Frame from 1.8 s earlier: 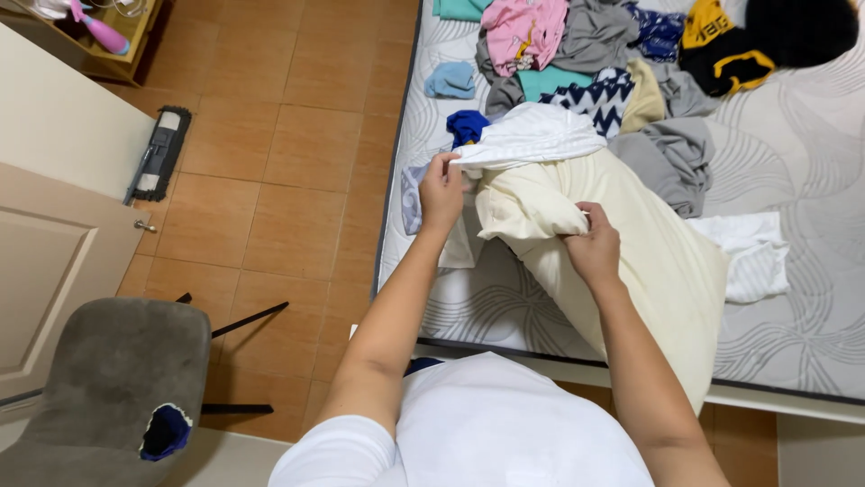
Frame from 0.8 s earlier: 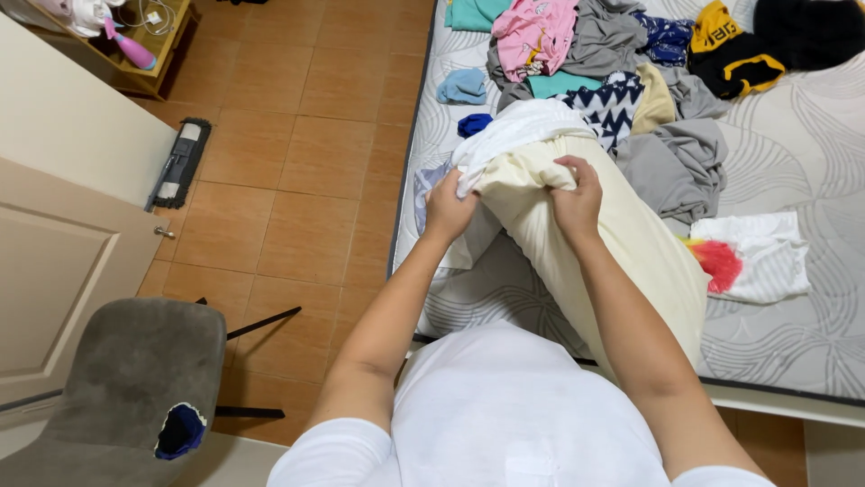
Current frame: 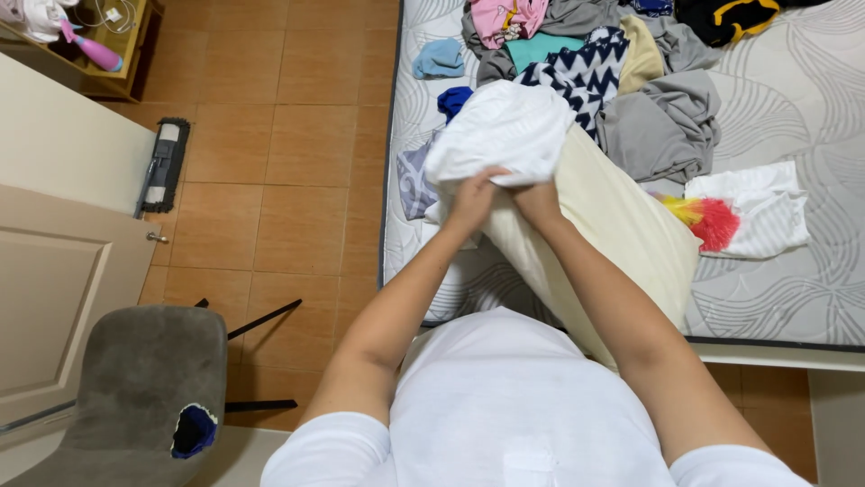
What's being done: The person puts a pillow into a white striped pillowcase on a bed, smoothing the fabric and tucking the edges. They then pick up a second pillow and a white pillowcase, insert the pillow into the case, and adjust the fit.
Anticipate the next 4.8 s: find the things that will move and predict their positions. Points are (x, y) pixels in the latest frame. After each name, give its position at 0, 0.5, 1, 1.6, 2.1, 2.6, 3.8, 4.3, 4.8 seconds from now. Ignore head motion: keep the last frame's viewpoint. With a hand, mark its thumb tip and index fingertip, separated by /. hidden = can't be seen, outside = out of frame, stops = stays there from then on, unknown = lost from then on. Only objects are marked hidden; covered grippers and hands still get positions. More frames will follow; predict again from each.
cream pillow: (601, 230) (564, 232) (561, 227) (610, 212) (610, 217) (603, 223) (633, 238) (628, 231) (612, 220)
white striped pillowcase: (500, 135) (482, 150) (485, 152) (505, 128) (449, 130) (443, 132) (471, 167) (475, 163) (476, 146)
left hand: (491, 185)/(508, 173) (467, 229)/(462, 216) (467, 232)/(463, 222) (454, 230)/(453, 221) (492, 171)/(487, 162) (492, 165)/(468, 141) (544, 180)/(526, 164) (557, 195)/(547, 188) (472, 194)/(460, 171)
right hand: (504, 178)/(510, 168) (570, 173)/(575, 163) (573, 156)/(595, 142) (635, 129)/(620, 128) (533, 189)/(544, 204) (544, 185)/(572, 167) (546, 198)/(539, 202) (557, 190)/(552, 191) (565, 167)/(570, 164)

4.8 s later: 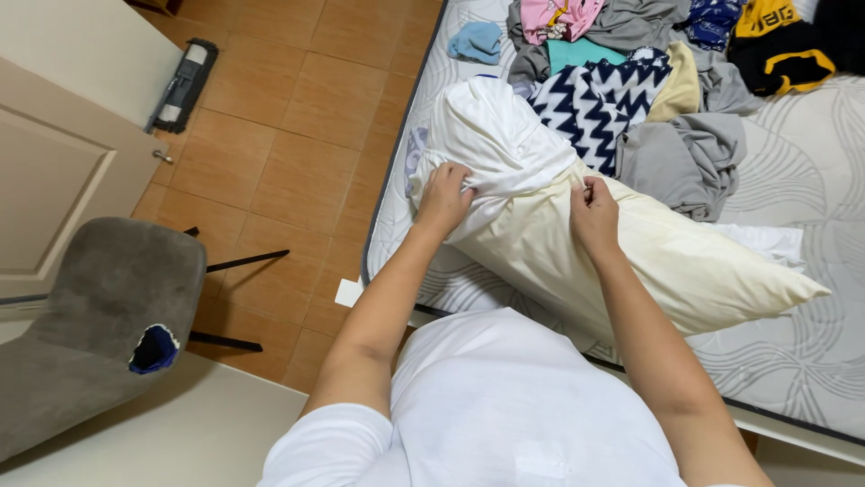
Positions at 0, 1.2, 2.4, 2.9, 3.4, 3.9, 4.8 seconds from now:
cream pillow: (608, 250) (624, 236) (579, 209) (577, 210) (548, 177) (602, 216) (629, 187)
white striped pillowcase: (489, 142) (510, 147) (460, 167) (458, 156) (440, 83) (470, 88) (479, 89)
left hand: (473, 190)/(467, 164) (524, 189)/(523, 189) (454, 261)/(433, 238) (436, 226)/(433, 224) (400, 158)/(391, 137) (464, 144)/(472, 119) (508, 114)/(511, 97)
right hand: (574, 185)/(580, 183) (606, 202)/(624, 174) (498, 253)/(498, 274) (489, 247)/(479, 264) (515, 175)/(507, 191) (585, 134)/(574, 140) (531, 163)/(528, 130)

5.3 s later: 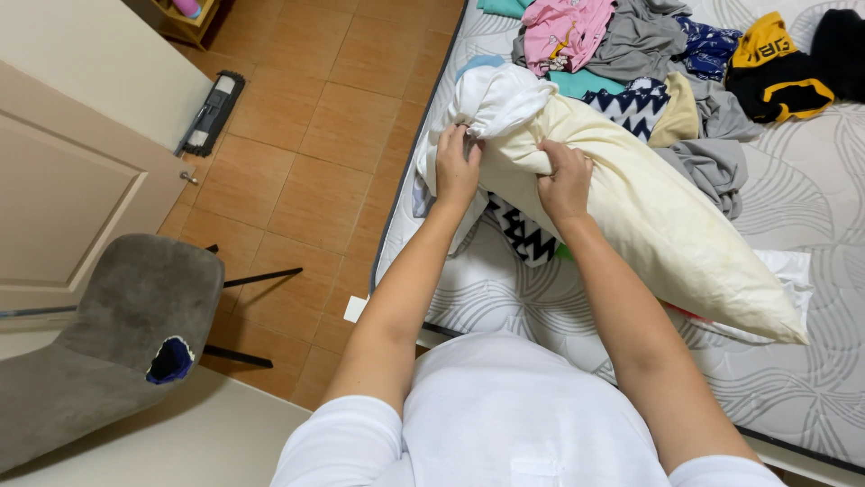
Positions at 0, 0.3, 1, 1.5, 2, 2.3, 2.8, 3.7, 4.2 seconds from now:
cream pillow: (635, 210) (644, 210) (657, 188) (649, 189) (646, 185) (640, 181) (635, 190) (632, 215) (644, 214)
white striped pillowcase: (487, 111) (495, 113) (463, 116) (463, 126) (469, 138) (468, 125) (471, 145) (437, 162) (436, 167)
left hand: (475, 146)/(463, 125) (483, 146)/(486, 140) (474, 136)/(466, 135) (481, 166)/(471, 161) (444, 173)/(447, 175) (452, 172)/(457, 166) (412, 156)/(414, 150) (490, 143)/(466, 132) (489, 133)/(490, 124)
right hand: (547, 169)/(539, 147) (539, 181)/(524, 161) (527, 171)/(521, 137) (482, 169)/(481, 163) (494, 162)/(494, 162) (467, 151)/(479, 140) (509, 130)/(508, 125) (483, 174)/(485, 165) (493, 188)/(488, 181)

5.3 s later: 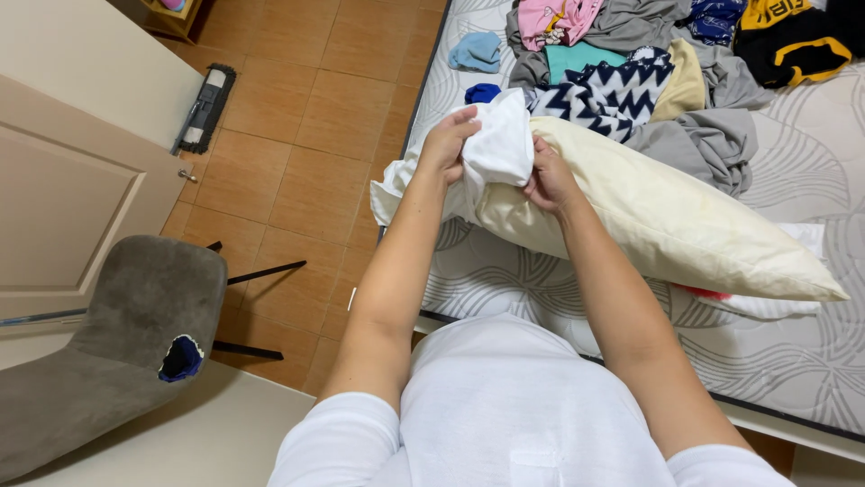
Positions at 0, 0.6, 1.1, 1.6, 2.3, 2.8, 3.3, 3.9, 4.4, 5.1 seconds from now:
cream pillow: (642, 216) (637, 236) (618, 255) (584, 277) (570, 284) (570, 293) (578, 294) (630, 177) (602, 186) (600, 208)
white striped pillowcase: (480, 152) (454, 163) (468, 183) (451, 229) (439, 243) (434, 242) (444, 242) (457, 138) (441, 143) (456, 154)
left hand: (479, 121)/(480, 109) (507, 163)/(507, 151) (492, 210)/(498, 203) (519, 257)/(500, 252) (511, 267)/(505, 263) (513, 231)/(499, 225) (507, 222)/(502, 223) (525, 150)/(519, 144) (509, 133)/(489, 129) (550, 148)/(548, 145)
right hand: (522, 148)/(515, 134) (548, 147)/(549, 134) (542, 222)/(559, 209) (508, 282)/(522, 276) (517, 296)/(521, 299) (562, 219)/(568, 211) (557, 239)/(574, 232) (588, 153)/(596, 156) (556, 177)/(561, 149) (528, 192)/(528, 182)

